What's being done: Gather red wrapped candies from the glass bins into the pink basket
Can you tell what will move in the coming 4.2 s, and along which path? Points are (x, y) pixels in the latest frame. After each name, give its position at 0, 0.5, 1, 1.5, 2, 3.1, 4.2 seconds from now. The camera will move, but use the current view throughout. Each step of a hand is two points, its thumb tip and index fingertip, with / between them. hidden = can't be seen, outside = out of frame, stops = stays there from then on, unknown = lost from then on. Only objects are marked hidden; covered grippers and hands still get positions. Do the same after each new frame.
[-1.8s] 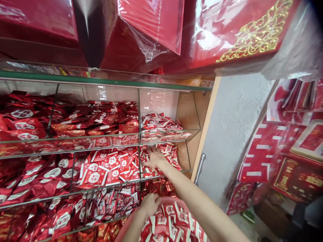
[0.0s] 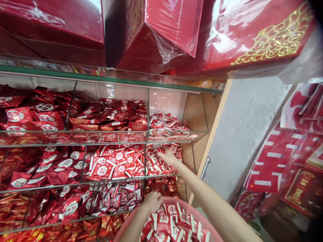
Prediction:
pink plastic basket: (169, 227) (169, 232) (166, 230) (173, 241) outside outside (172, 231)
handful of red-and-white wrapped candies: hidden hidden hidden (168, 152) (202, 228) hidden hidden
right hand: (158, 154)/(158, 149) (152, 158)/(153, 155) unknown

